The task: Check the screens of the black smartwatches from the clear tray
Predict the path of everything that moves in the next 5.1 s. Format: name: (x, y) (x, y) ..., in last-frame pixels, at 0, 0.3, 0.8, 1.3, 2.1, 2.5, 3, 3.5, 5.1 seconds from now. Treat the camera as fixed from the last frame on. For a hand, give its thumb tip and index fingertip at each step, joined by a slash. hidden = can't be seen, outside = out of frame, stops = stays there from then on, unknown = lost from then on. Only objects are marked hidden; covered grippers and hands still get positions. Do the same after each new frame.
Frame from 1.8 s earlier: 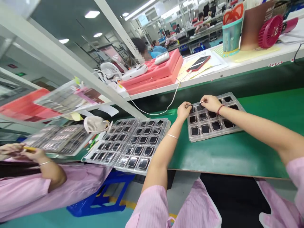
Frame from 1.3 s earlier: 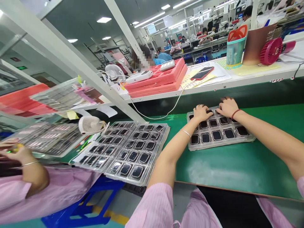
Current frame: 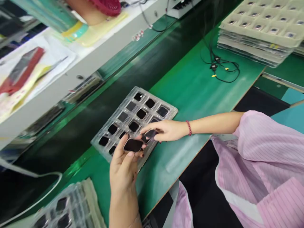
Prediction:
black smartwatch: (133, 145) (138, 149) (139, 148) (142, 153) (142, 148) (141, 147) (138, 150) (138, 152) (137, 149)
left hand: (137, 147)/(129, 135) (131, 155)/(130, 133) (138, 154)/(137, 139) (143, 149)/(142, 144) (151, 150)/(138, 139) (147, 150)/(140, 139) (134, 152)/(143, 140) (140, 152)/(143, 141) (144, 152)/(141, 139)

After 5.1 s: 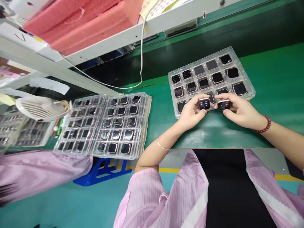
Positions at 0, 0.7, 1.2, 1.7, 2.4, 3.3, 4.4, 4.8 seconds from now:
right hand: (220, 113)/(213, 98) (220, 114)/(211, 106) (218, 112)/(214, 101) (221, 112)/(213, 101) (218, 113)/(213, 109) (221, 113)/(211, 104) stops

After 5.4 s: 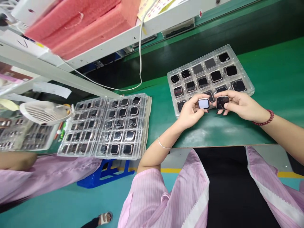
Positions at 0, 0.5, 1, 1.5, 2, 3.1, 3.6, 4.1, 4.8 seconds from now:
left hand: (209, 110)/(209, 97) (207, 110)/(210, 96) (209, 108)/(209, 95) (210, 108)/(208, 96) (211, 107)/(209, 104) (211, 109)/(210, 100) (212, 109)/(210, 101) (210, 106)/(209, 104) (212, 110)/(211, 100)

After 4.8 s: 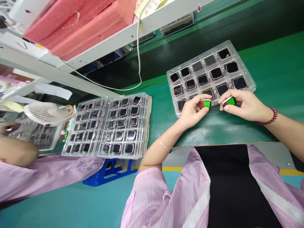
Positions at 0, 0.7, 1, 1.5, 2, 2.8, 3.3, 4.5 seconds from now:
black smartwatch: (206, 104) (206, 101) (206, 101) (204, 104) (204, 101) (199, 95) (207, 102) (206, 102)
black smartwatch: (228, 102) (228, 101) (227, 102) (225, 101) (223, 98) (231, 90) (227, 98) (227, 101)
left hand: (212, 109)/(212, 98) (208, 106)/(212, 92) (210, 107)/(212, 93) (211, 106)/(211, 99) (212, 108)/(208, 90) (192, 88)/(211, 97) (210, 107)/(210, 95) (210, 106)/(211, 93)
right hand: (220, 110)/(219, 106) (220, 110)/(217, 103) (220, 110)/(216, 103) (221, 109)/(214, 98) (220, 111)/(213, 92) (234, 83)/(218, 99) (220, 110)/(217, 96) (221, 111)/(218, 103)

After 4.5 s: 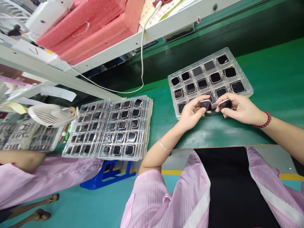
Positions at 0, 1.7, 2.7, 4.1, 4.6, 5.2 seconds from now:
black smartwatch: (205, 105) hidden (195, 130) (192, 141) (194, 88) (191, 89)
black smartwatch: (225, 104) (222, 106) (225, 151) hidden (208, 81) (206, 82)
right hand: (219, 114)/(216, 106) (221, 101)/(214, 98) (235, 163)/(208, 136) unknown

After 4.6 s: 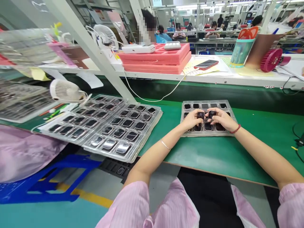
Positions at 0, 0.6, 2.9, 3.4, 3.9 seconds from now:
black smartwatch: (212, 115) (210, 116) (198, 116) (200, 116) (201, 117)
right hand: (210, 119)/(208, 112) (209, 120)/(205, 112) (199, 117)/(201, 112) unknown

